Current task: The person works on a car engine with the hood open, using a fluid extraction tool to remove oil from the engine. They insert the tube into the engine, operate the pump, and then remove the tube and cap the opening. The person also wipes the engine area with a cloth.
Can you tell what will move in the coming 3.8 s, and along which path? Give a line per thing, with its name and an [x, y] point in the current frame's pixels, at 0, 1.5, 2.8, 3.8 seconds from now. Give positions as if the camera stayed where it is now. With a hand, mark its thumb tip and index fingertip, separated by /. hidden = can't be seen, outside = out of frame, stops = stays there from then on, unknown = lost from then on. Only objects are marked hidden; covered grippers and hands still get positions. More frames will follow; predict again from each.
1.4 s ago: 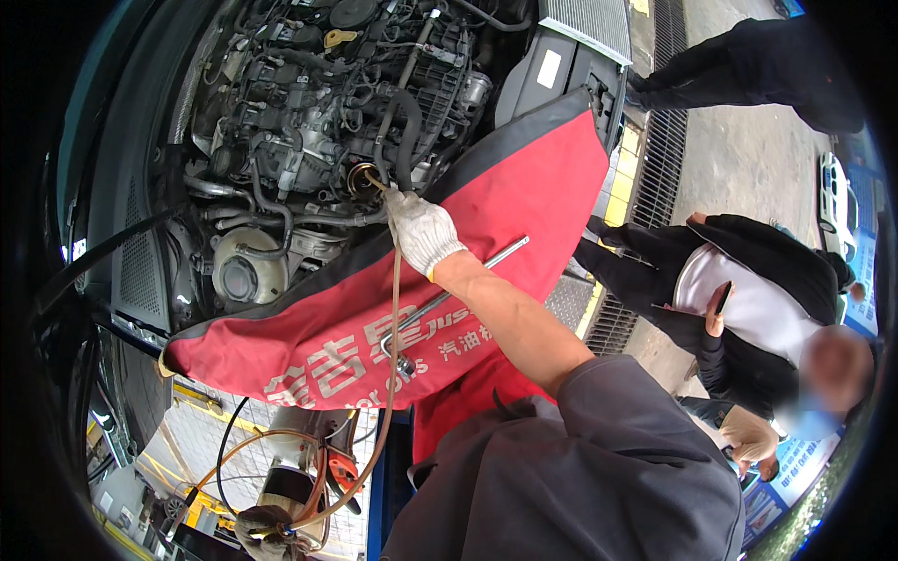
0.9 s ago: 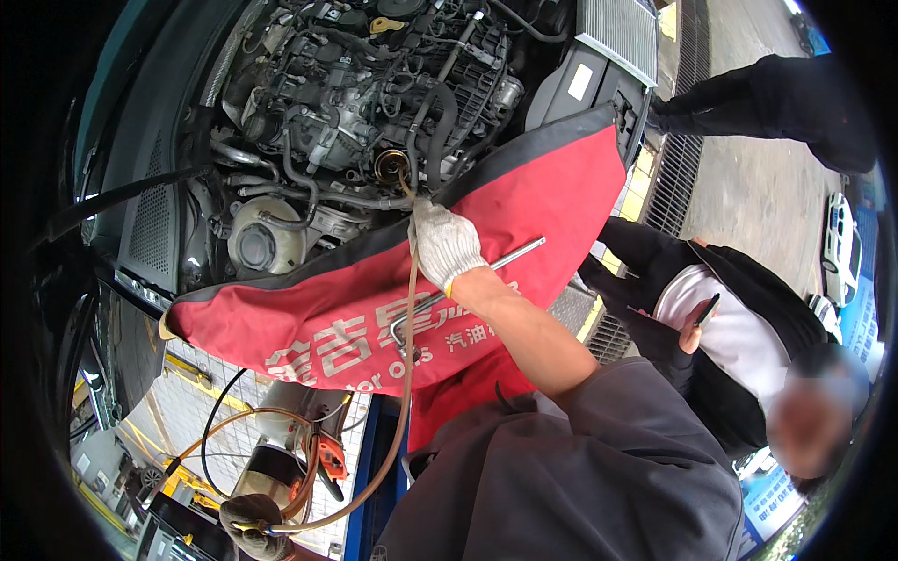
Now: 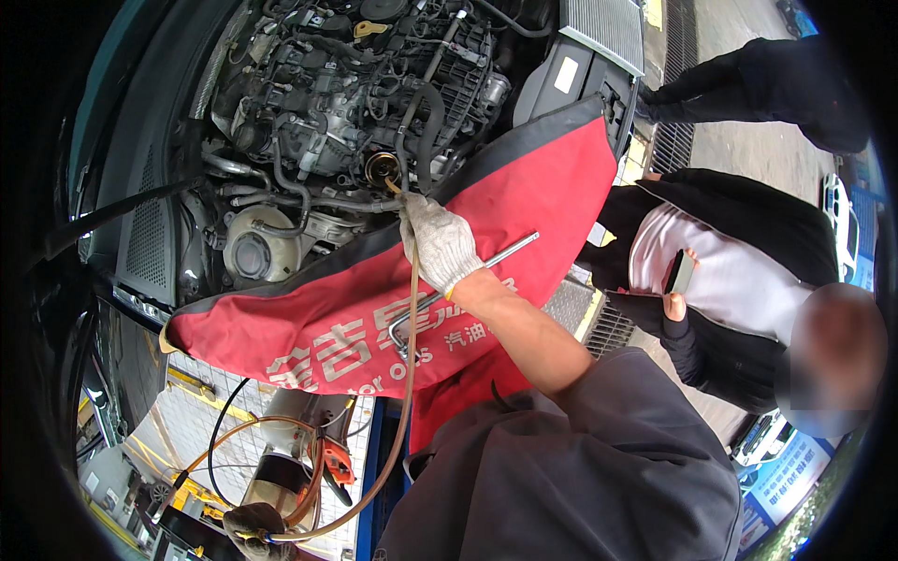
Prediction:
oil extractor suction tube with brass fitting: [407, 400] [398, 322] [384, 308] [418, 418]
left hand: [252, 535]/[234, 506] [303, 495]/[294, 470] [335, 515]/[317, 492] [327, 536]/[314, 519]
right hand: [408, 219]/[410, 203] [390, 184]/[389, 174] [364, 181]/[362, 166] [416, 147]/[407, 149]

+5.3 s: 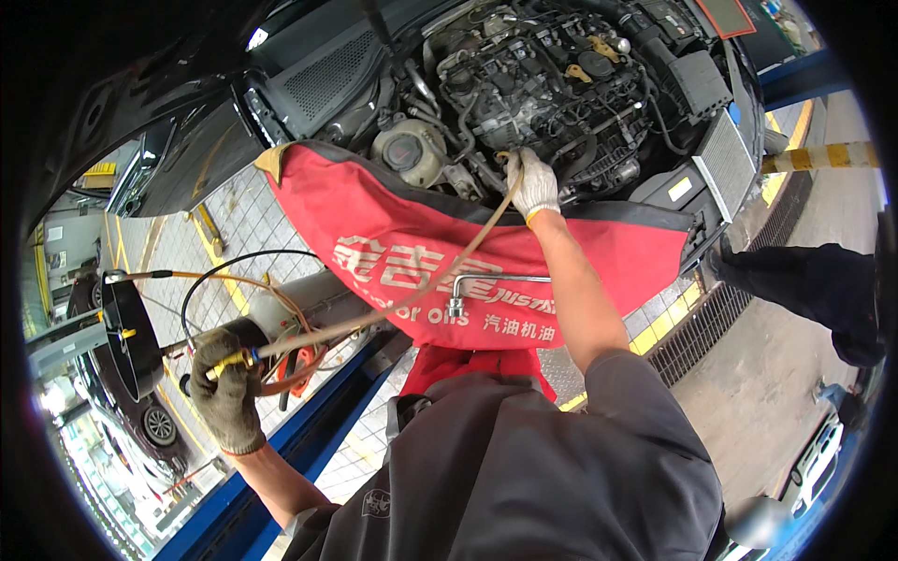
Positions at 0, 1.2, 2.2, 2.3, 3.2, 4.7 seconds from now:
oil extractor suction tube with brass fitting: [382, 314] [464, 131] [427, 126] [426, 129] [429, 125] [459, 103]
left hand: [228, 370]/[222, 342] [395, 177]/[370, 155] [403, 120]/[385, 110] [400, 115]/[384, 109] [425, 100]/[401, 109] [444, 110]/[430, 103]
right hand: [513, 153]/[517, 159] [511, 141]/[527, 139] [456, 140]/[467, 139] [454, 143]/[462, 141] [441, 143]/[449, 141] [489, 124]/[496, 122]

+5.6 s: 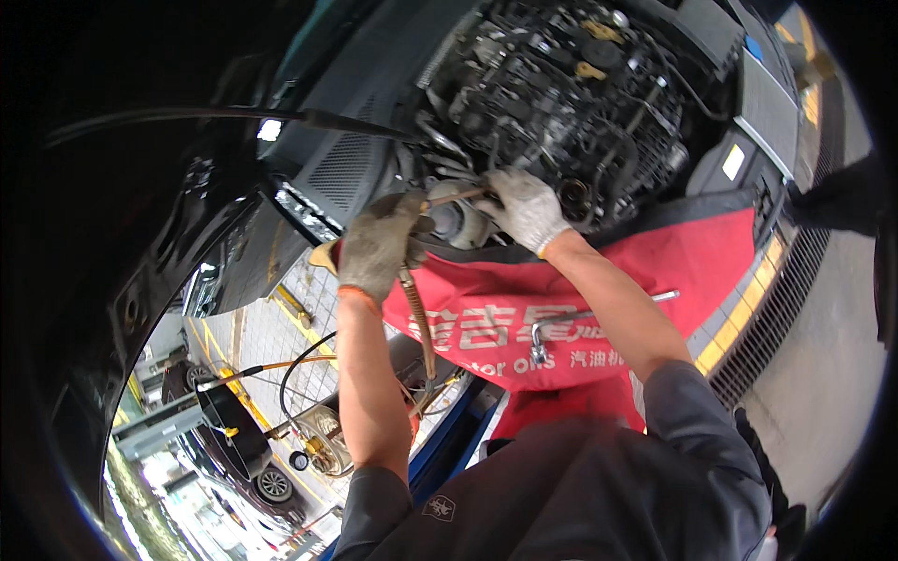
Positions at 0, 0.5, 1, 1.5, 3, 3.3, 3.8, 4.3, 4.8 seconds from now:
oil extractor suction tube with brass fitting: [449, 198] [442, 209] [454, 199] [471, 177] [459, 182] [458, 192] [464, 191] [486, 200] [477, 219]
left hand: [417, 195]/[422, 204] [409, 203]/[417, 213] [410, 200]/[406, 205] [428, 205]/[418, 194] [409, 213]/[406, 203] [412, 221]/[410, 214] [422, 212]/[419, 223] [484, 233]/[488, 238] [441, 233]/[449, 241]
right hand: [483, 202]/[493, 184] [471, 211]/[469, 191] [499, 197]/[499, 190] [499, 177]/[511, 175] [509, 179]/[517, 172] [506, 187]/[507, 179] [497, 185]/[502, 180] [499, 181]/[499, 174] [506, 201]/[507, 197]

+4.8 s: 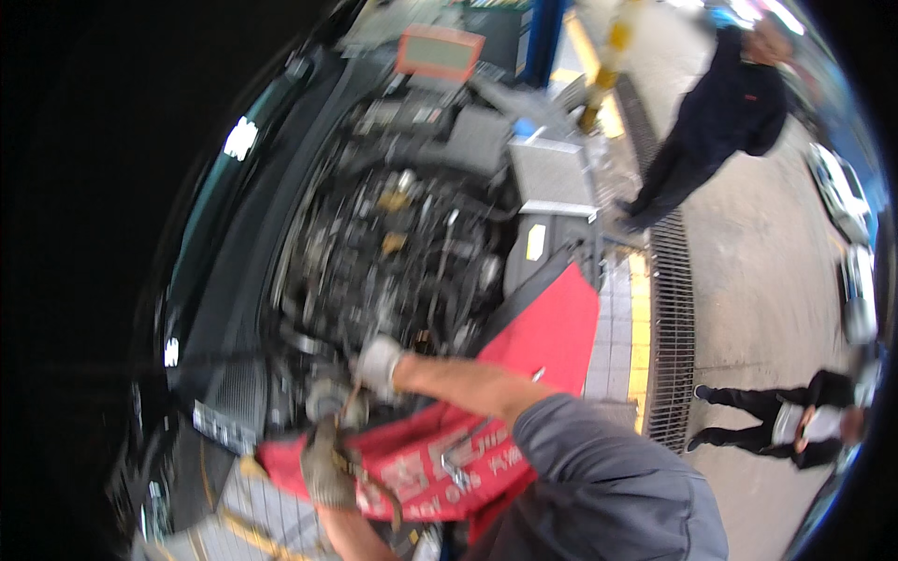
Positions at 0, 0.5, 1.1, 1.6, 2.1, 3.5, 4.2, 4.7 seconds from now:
oil extractor suction tube with brass fitting: [351, 400] [362, 399] [389, 387] [421, 359] [372, 351] [397, 377] [330, 391] [326, 371]
left hand: [321, 419]/[332, 423] [336, 416]/[348, 413] [374, 402]/[368, 384] [391, 355]/[388, 344] [370, 348]/[368, 344] [385, 368]/[383, 356] [320, 424]/[306, 408] [295, 393]/[281, 385]
right hand: [372, 375]/[372, 372] [373, 380]/[372, 373] [383, 408]/[388, 392] [411, 366]/[409, 355] [378, 340]/[377, 343] [378, 372]/[364, 363] [346, 383]/[340, 375] [368, 362]/[363, 357]

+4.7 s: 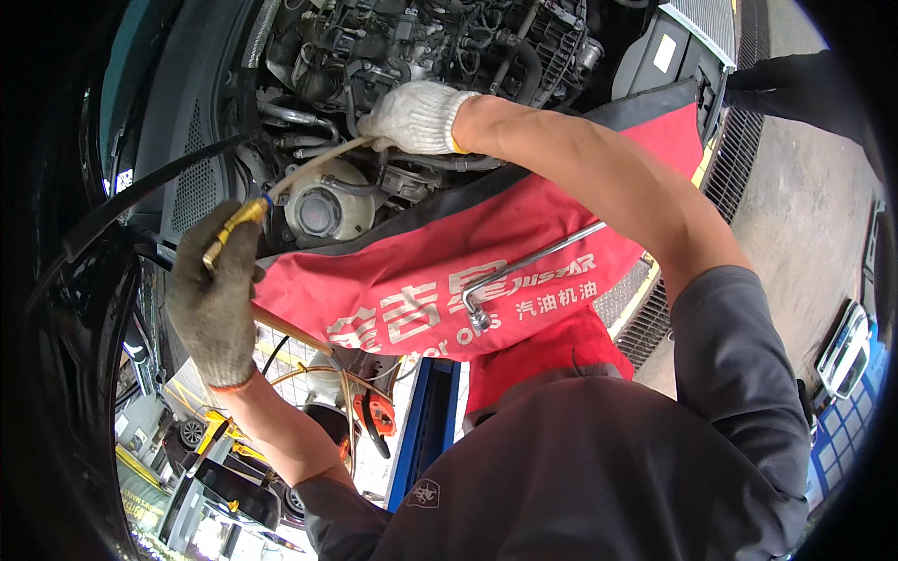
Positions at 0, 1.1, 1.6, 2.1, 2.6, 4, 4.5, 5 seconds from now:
oil extractor suction tube with brass fitting: [312, 164] [309, 181] [285, 205] [361, 145] [384, 143] [391, 181] [397, 174] [404, 156]
left hand: [249, 225]/[231, 208] [259, 248]/[256, 245] [248, 339]/[241, 326] [318, 269]/[302, 255] [354, 251]/[343, 235] [360, 260]/[369, 238] [380, 223]/[372, 209] [388, 181]/[382, 174]
right hand: [384, 143]/[376, 135] [372, 142]/[375, 130] [374, 129]/[372, 120] [400, 103]/[424, 91] [423, 105]/[436, 93] [416, 134]/[427, 118] [406, 148]/[411, 132] [417, 155]/[412, 128]

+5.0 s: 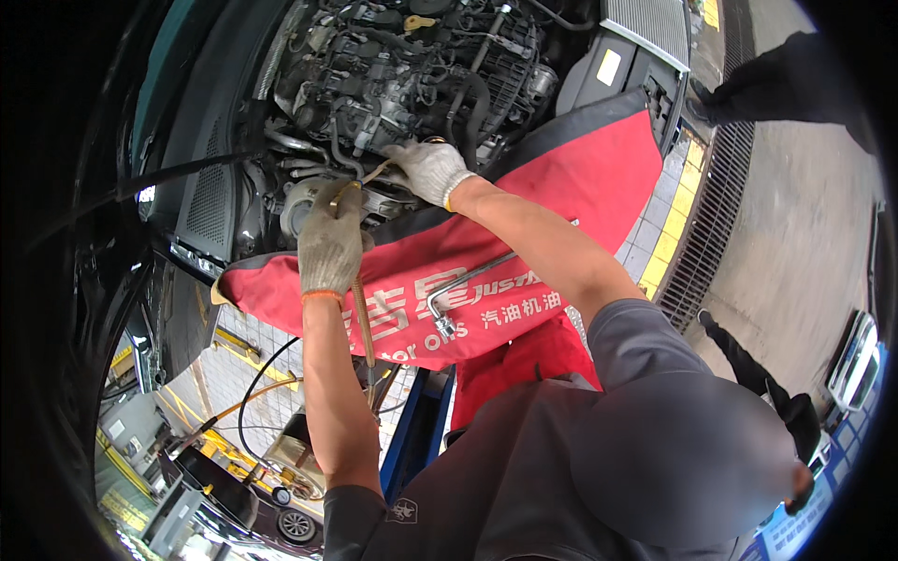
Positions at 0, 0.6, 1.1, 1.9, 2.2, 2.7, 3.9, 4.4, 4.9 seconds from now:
oil extractor suction tube with brass fitting: [373, 174] [373, 164] [373, 155] [368, 159] [353, 163] [365, 162] [361, 163] [361, 167] [349, 176]
left hand: [351, 188]/[352, 185] [356, 171]/[351, 175] [338, 173]/[342, 184] [335, 169]/[338, 177] [320, 170]/[330, 181] [337, 170]/[339, 175] [329, 170]/[334, 178] [313, 178]/[295, 177] [397, 314]/[391, 305]
right hand: [389, 176]/[386, 154] [376, 167]/[382, 163] [403, 162]/[409, 152] [390, 170]/[399, 161] [374, 163]/[379, 159] [381, 165]/[388, 159] [381, 163]/[388, 153] [427, 184]/[429, 172] [437, 307]/[434, 294]

